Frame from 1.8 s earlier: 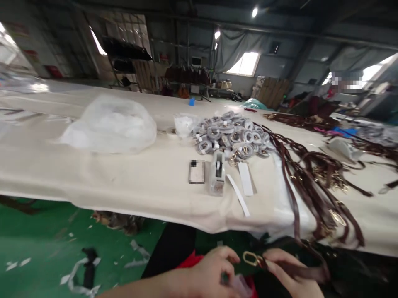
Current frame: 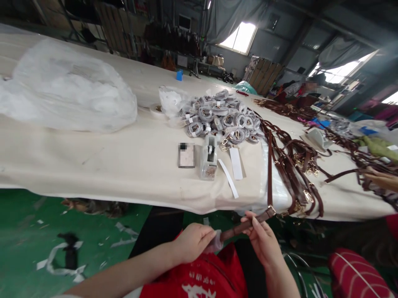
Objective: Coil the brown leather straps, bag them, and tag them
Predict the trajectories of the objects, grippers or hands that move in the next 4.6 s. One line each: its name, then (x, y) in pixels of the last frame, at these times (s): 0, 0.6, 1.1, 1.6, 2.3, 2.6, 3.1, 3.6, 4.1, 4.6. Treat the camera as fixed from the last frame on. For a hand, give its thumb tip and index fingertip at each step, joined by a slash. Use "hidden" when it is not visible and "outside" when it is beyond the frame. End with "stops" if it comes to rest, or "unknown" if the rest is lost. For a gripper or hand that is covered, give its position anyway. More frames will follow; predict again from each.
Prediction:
brown leather strap with gold hardware: (269, 207) (257, 206) (251, 207) (250, 205) (250, 204) (250, 204) (249, 206) (247, 203) (251, 206) (252, 208)
left hand: (217, 231)/(207, 249) (219, 243)/(214, 253) (216, 245)/(212, 254) (215, 243)/(212, 255) (218, 247)/(212, 257) (220, 251)/(215, 260) (215, 246)/(214, 245) (218, 252)/(215, 246) (216, 247)/(214, 252) (218, 252)/(210, 264)
right hand: (253, 219)/(246, 213) (228, 232)/(228, 228) (217, 240)/(219, 238) (221, 237)/(223, 236) (215, 238)/(216, 237) (215, 247)/(215, 242) (222, 236)/(222, 236) (218, 236)/(220, 237) (223, 233)/(223, 235) (218, 245)/(217, 250)

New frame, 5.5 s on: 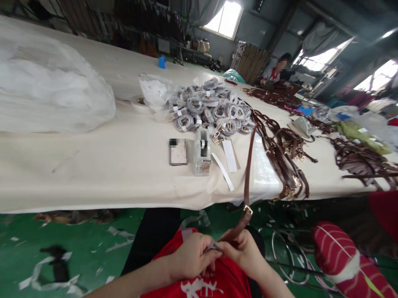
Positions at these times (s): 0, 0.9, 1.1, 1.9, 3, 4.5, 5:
brown leather strap with gold hardware: (246, 199) (257, 190) (247, 194) (244, 199) (246, 198) (258, 196) (256, 197)
translucent plastic sleeve: (213, 247) (216, 243) (214, 245) (211, 238) (214, 237) (218, 236) (215, 231)
left hand: (225, 251)/(215, 268) (215, 234)/(207, 253) (215, 234)/(215, 258) (219, 245)/(214, 254) (222, 245)/(215, 261) (223, 236)/(219, 245) (218, 241)/(218, 229)
right hand: (218, 243)/(217, 252) (233, 238)/(230, 237) (223, 241)/(220, 242) (223, 234)/(218, 243) (227, 237)/(219, 233) (248, 211)/(242, 203) (243, 209)/(237, 207)

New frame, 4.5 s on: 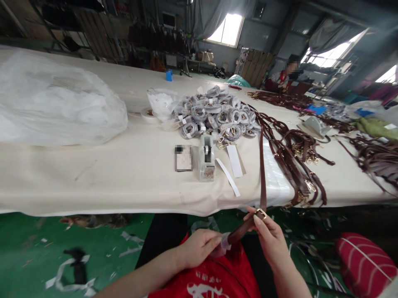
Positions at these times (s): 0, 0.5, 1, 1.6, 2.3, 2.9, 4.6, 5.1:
brown leather strap with gold hardware: (263, 203) (261, 203) (244, 210) (265, 203) (264, 210) (250, 215) (249, 220) (239, 222)
left hand: (226, 244)/(223, 254) (223, 250)/(223, 237) (222, 247)/(222, 250) (227, 252)/(221, 263) (222, 244)/(219, 256) (223, 249)/(221, 255) unknown
right hand: (253, 218)/(246, 210) (247, 216)/(242, 214) (232, 231)/(228, 225) (260, 211)/(253, 209) (249, 226)/(245, 227) (224, 240)/(221, 235) (247, 213)/(236, 209) (255, 203)/(244, 200)

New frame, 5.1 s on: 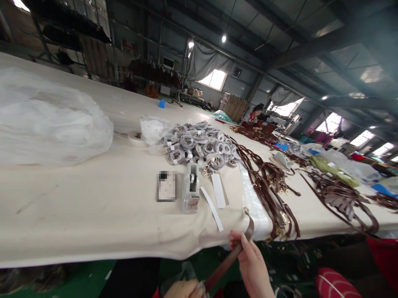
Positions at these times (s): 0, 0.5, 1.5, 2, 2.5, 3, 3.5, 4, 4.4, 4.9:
brown leather strap with gold hardware: (224, 265) (225, 263) (272, 225) (267, 231) (223, 282) (223, 291) (221, 270) (209, 282) (203, 269) (212, 262)
translucent plastic sleeve: hidden (210, 290) (268, 240) (265, 235) (223, 282) (223, 291) (221, 270) (209, 282) (203, 269) (212, 262)
right hand: (239, 240)/(229, 237) (241, 232)/(229, 230) (294, 201)/(275, 199) (280, 221)/(264, 215) (233, 282)/outside outside/(218, 289) (218, 280)/(206, 294) (219, 270)/(216, 253) (201, 273)/(190, 288) (226, 266)/(221, 280)

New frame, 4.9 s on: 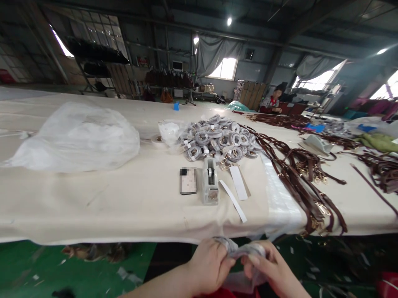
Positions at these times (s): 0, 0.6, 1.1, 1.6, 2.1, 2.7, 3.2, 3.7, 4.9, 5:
brown leather strap with gold hardware: (234, 248) (228, 260) (216, 230) (222, 236) (221, 254) (210, 220) (216, 244) (216, 287) (227, 264) (226, 275)
translucent plastic sleeve: (234, 248) (228, 260) (216, 230) (222, 236) (221, 254) (210, 220) (216, 244) (216, 287) (227, 264) (226, 275)
left hand: (232, 262)/(231, 257) (226, 230)/(238, 276) (209, 207)/(229, 228) (232, 260)/(222, 242) (217, 225)/(226, 267) (201, 199)/(221, 210) (227, 270)/(214, 246) (220, 281)/outside (218, 233)/(225, 250) (230, 261)/(230, 246)
right hand: (247, 252)/(244, 266) (227, 268)/(221, 253) (216, 284)/(213, 281) (247, 260)/(246, 272) (232, 266)/(229, 237) (221, 261)/(217, 266) (237, 281)/(233, 290) (229, 279)/(224, 286) (234, 253)/(226, 265) (229, 264)/(227, 271)

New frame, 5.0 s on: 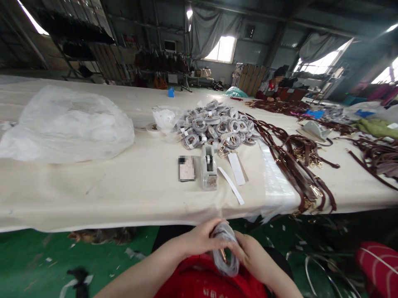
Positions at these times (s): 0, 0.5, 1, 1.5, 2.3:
brown leather strap with gold hardware: (225, 250) (217, 250) (215, 232) (229, 269) (225, 269)
translucent plastic sleeve: (225, 250) (217, 250) (215, 232) (229, 269) (225, 269)
left hand: (228, 239)/(229, 225) (229, 234)/(224, 220) (218, 213)/(212, 205) (239, 271)/(236, 247) (230, 248)/(234, 248)
right hand: (228, 240)/(226, 247) (236, 239)/(243, 252) (219, 243)/(214, 236) (236, 274)/(238, 264) (226, 270)/(224, 262)

